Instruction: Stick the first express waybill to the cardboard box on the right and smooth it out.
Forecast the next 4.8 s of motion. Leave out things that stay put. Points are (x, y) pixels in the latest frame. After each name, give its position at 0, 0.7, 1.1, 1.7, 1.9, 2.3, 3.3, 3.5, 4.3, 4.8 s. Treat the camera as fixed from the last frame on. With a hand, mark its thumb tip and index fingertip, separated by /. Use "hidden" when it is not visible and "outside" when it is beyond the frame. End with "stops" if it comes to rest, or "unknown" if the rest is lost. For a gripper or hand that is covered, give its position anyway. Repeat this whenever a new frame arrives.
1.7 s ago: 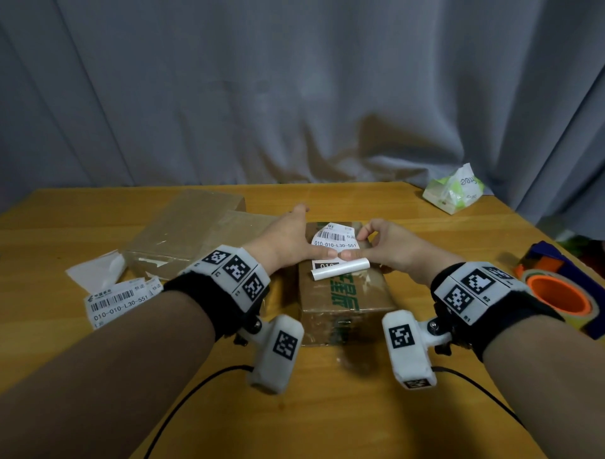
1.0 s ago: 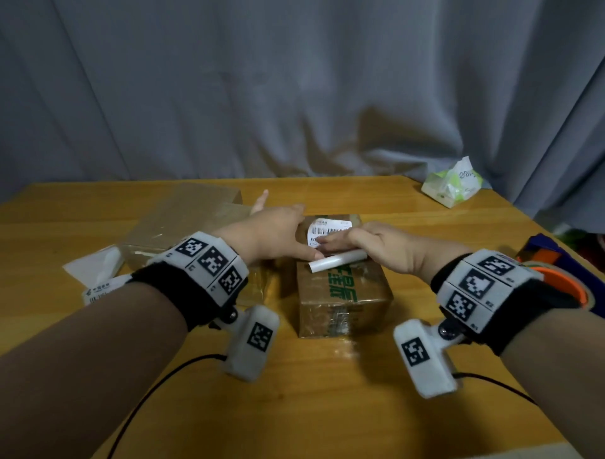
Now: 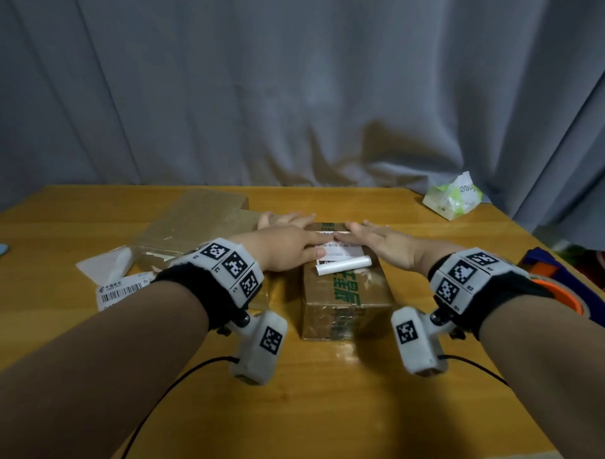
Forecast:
white express waybill: (340, 252) (340, 251) (328, 236) (326, 234) (327, 237) (325, 236) (328, 241) stops
left hand: (328, 248)/(332, 231) (336, 241)/(346, 227) (320, 220)/(320, 205) (325, 217)/(332, 212) (318, 237)/(332, 234) (321, 243)/(324, 229) (336, 249)/(331, 225) (332, 274)/(332, 241) (303, 250)/(304, 231) (313, 237)/(304, 234)
right hand: (347, 223)/(333, 233) (351, 237)/(342, 221) (343, 228)/(335, 213) (341, 217)/(334, 209) (344, 221)/(327, 224) (329, 247)/(327, 229) (333, 236)/(327, 222) (335, 236)/(331, 220) (344, 245)/(341, 222) (336, 241)/(328, 238)

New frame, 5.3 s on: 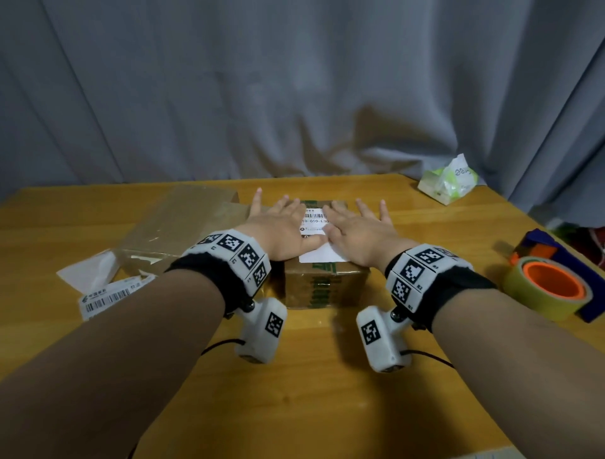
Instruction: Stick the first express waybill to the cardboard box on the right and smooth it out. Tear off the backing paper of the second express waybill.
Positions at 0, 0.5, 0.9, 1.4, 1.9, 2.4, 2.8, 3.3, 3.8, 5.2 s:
white express waybill: (316, 232) (323, 234) (309, 236) (314, 226) (340, 193) (346, 196) (346, 196) (346, 196) (346, 196) hidden
cardboard box with green print: (324, 264) (324, 264) (324, 264) (320, 280) (335, 220) (328, 240) stops
small plain cardboard box: (238, 218) (238, 218) (238, 218) (248, 261) (240, 252) (256, 262) (282, 276) (276, 284) (291, 279) (291, 279)
white express waybill: (113, 295) (113, 295) (113, 295) (113, 295) (113, 295) (113, 295) (113, 295) (152, 318) (179, 318) (309, 243)
white express waybill: hidden hidden hidden hidden hidden hidden hidden hidden (177, 361) (172, 350)
left hand: (325, 235)/(303, 205) (315, 242)/(300, 210) (310, 266)/(291, 217) (285, 219)/(289, 209) (243, 213)/(232, 197) (249, 236)/(239, 214) (241, 245)/(231, 225) (144, 301)/(119, 262) (182, 275)/(183, 275) (282, 192)/(279, 195)
right hand: (328, 223)/(324, 205) (340, 218)/(343, 202) (309, 236)/(311, 215) (279, 258)/(292, 227) (308, 218)/(319, 196) (276, 224)/(281, 204) (280, 248)/(279, 229) (221, 248)/(218, 232) (220, 253)/(219, 237) (278, 200)/(297, 215)

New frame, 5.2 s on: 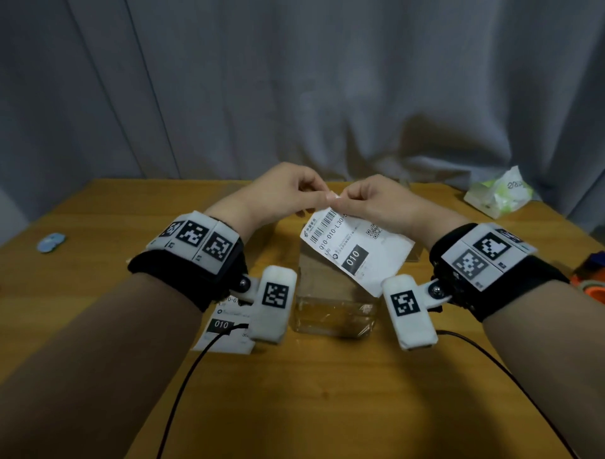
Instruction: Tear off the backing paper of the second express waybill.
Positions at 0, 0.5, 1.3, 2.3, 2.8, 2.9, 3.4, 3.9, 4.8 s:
white express waybill: (357, 246) (330, 195) (319, 176) (312, 177) (318, 180) (321, 184) (331, 181) (334, 199) (332, 181)
left hand: (335, 196)/(330, 198) (309, 174)/(310, 176) (316, 172)/(327, 173) (317, 169)/(326, 174) (320, 170)/(322, 177) (322, 169)/(322, 175) (332, 168)/(327, 175) (328, 170)/(328, 173) (306, 175)/(314, 183)
right hand: (329, 203)/(345, 218) (319, 186)/(327, 181) (326, 174)/(324, 169) (322, 174)/(319, 170) (324, 172)/(324, 173) (324, 172)/(323, 175) (327, 172)/(322, 176) (330, 173)/(329, 175) (330, 175)/(328, 180)

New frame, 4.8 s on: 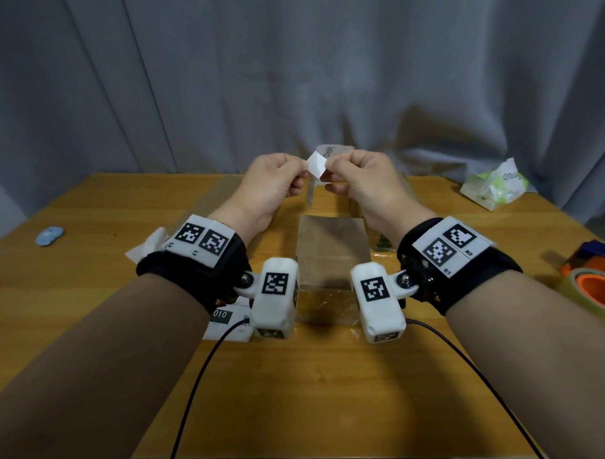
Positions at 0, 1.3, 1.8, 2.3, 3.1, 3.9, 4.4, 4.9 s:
white express waybill: (325, 163) (329, 148) (322, 160) (317, 174) (330, 161) (317, 163) (324, 170) (331, 163)
left hand: (303, 165)/(310, 173) (314, 164)/(317, 172) (319, 172)/(302, 165) (311, 176)/(299, 172) (323, 173)/(323, 183) (313, 168)/(316, 178) (300, 168)/(306, 172) (317, 171)/(317, 175)
right hand: (326, 165)/(324, 169) (333, 164)/(331, 167) (319, 173)/(316, 177) (321, 178)/(320, 184) (331, 169)/(329, 177) (324, 169)/(319, 180) (326, 173)/(331, 177) (330, 169)/(334, 167)

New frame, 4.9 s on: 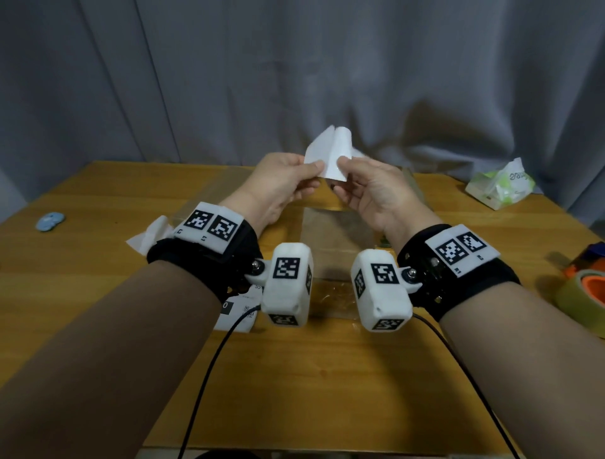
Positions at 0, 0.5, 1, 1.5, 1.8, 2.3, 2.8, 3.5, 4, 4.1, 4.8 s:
white express waybill: (338, 154) (332, 159) (329, 159) (340, 161) (342, 155) (339, 150) (355, 150) (342, 155) stops
white backing paper: (320, 153) (315, 155) (305, 157) (309, 171) (308, 161) (300, 156) (314, 170) (304, 176) (296, 176) stops
left hand: (324, 162)/(323, 167) (302, 153)/(290, 156) (287, 151)/(278, 146) (326, 138)/(317, 143) (311, 137)/(306, 148) (288, 137)/(291, 145) (303, 160)/(312, 154) (309, 153)/(301, 165) (292, 153)/(293, 162) (292, 155)/(293, 164) (285, 157)/(283, 165)
right hand: (337, 161)/(341, 159) (334, 159)/(340, 160) (338, 159)/(348, 162) (345, 156)/(361, 158) (354, 149)/(371, 153) (354, 148)/(365, 152) (371, 142)/(386, 144) (358, 149)/(368, 148) (360, 148)/(367, 151) (362, 149)/(369, 151) (368, 147)/(376, 152)

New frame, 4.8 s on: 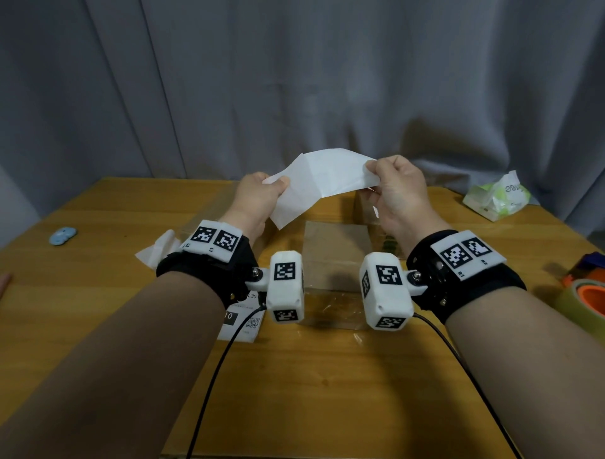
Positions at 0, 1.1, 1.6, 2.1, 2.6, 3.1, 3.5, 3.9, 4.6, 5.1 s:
white express waybill: (342, 171) (347, 163) (359, 153) (343, 175) (339, 178) (338, 177) (342, 181) (340, 181) (357, 173) (354, 162)
white backing paper: (294, 190) (289, 173) (301, 160) (285, 186) (278, 190) (275, 190) (278, 188) (275, 186) (247, 185) (242, 202)
left hand: (287, 174)/(285, 181) (266, 174)/(265, 166) (291, 176)/(286, 165) (271, 177)/(269, 183) (265, 180)/(264, 188) (259, 175)/(258, 182) (256, 174)/(254, 182) (248, 178)/(248, 184) (218, 184)/(219, 188) (224, 187)/(218, 188)
right hand: (366, 163)/(373, 169) (374, 157)/(377, 160) (389, 141)/(406, 132) (371, 164)/(394, 156) (373, 167)/(399, 158) (373, 164)/(401, 156) (380, 165)/(405, 158) (374, 164)/(404, 159) (393, 164)/(417, 155) (370, 157)/(369, 130)

